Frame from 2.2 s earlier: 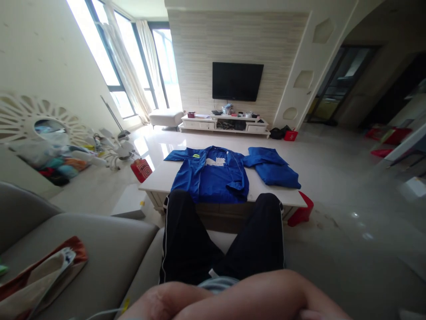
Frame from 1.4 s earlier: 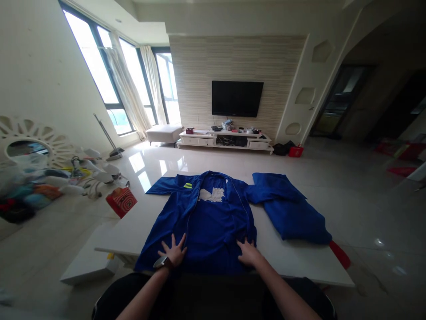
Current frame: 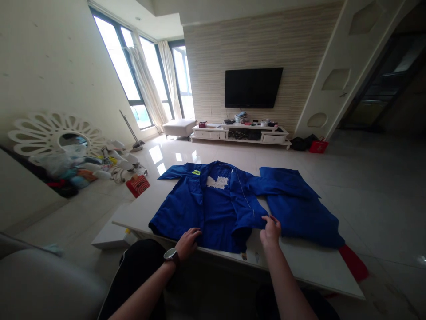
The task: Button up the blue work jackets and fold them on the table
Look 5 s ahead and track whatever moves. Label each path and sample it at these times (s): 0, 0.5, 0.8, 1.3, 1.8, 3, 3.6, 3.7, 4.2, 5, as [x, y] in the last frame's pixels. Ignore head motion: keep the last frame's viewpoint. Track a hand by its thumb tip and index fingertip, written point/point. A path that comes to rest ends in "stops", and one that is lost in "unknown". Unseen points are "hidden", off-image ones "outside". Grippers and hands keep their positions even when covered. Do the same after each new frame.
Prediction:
blue work jacket with yellow reflective stripes: [214, 201] [210, 199] [209, 199] [209, 202] [209, 201] [212, 193] [209, 190] [209, 189] [206, 188] [205, 188]
left hand: [194, 244]/[203, 235] [194, 244]/[204, 232] [195, 233]/[200, 229] unknown
right hand: [264, 214]/[272, 215] [219, 239]/[210, 240] [221, 237]/[216, 237] [278, 214]/[279, 210] [266, 202]/[268, 199] [226, 237]/[222, 226] [219, 214]/[217, 215] [221, 211]/[220, 213] [227, 200]/[229, 202] [223, 202]/[225, 204]

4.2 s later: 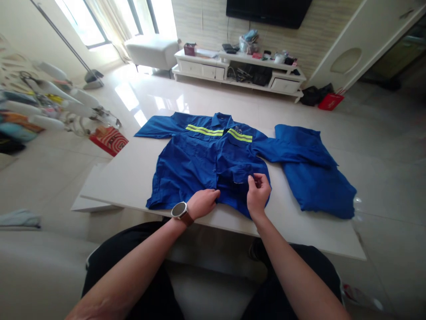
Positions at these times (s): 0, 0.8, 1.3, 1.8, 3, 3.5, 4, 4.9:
left hand: [213, 199]/[218, 199] [220, 176]/[220, 180] [220, 182]/[221, 181] [220, 188]/[227, 190] [226, 185]/[222, 182] [227, 189]/[224, 184] [224, 185]/[221, 182] [221, 191]/[227, 179]
right hand: [249, 175]/[249, 177] [241, 176]/[242, 178] [237, 178]/[238, 179] [229, 182]/[230, 183] [228, 185]/[229, 186] [226, 186]/[227, 189] [232, 180]/[227, 188] [225, 186]/[224, 186]

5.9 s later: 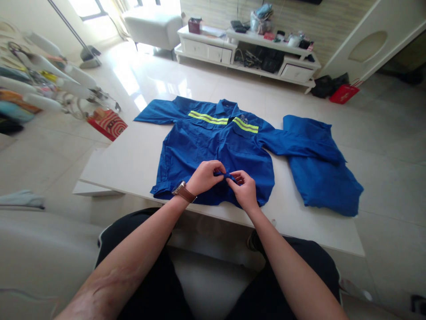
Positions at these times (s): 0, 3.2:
left hand: [222, 176]/[225, 175] [223, 182]/[228, 183]

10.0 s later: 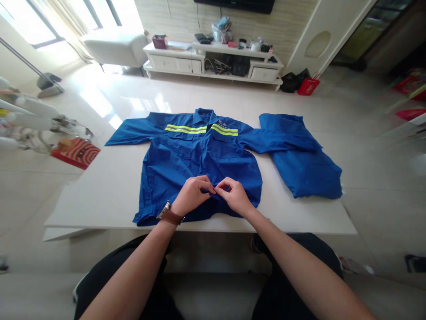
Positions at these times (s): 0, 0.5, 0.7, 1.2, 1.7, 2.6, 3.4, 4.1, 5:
left hand: [212, 192]/[215, 195] [205, 198]/[213, 191] [200, 191]/[205, 187] [201, 201]/[202, 200] [192, 222]/[192, 215] [186, 218]/[193, 215] [182, 211]/[188, 213] [204, 203]/[208, 196] [210, 190]/[212, 190]
right hand: [215, 188]/[216, 191] [216, 187]/[218, 190] [223, 185]/[225, 189] [245, 216]/[248, 210] [276, 207]/[271, 206] [221, 202]/[209, 192] [221, 188]/[219, 191] [219, 190]/[220, 195] [223, 186]/[221, 181]

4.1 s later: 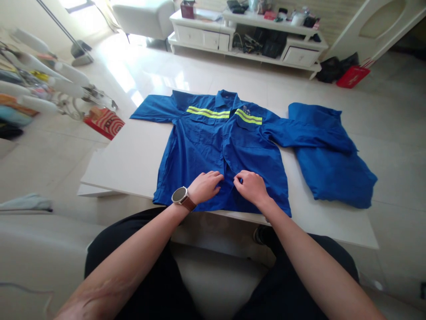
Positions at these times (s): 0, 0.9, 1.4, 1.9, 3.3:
left hand: [219, 187]/[224, 182] [227, 176]/[229, 176] [225, 178]/[230, 176] [226, 178]/[230, 177] [231, 172]/[228, 171]
right hand: [236, 177]/[235, 183] [241, 174]/[240, 169] [232, 177]/[234, 171] [233, 174]/[231, 176] [233, 175]/[230, 175]

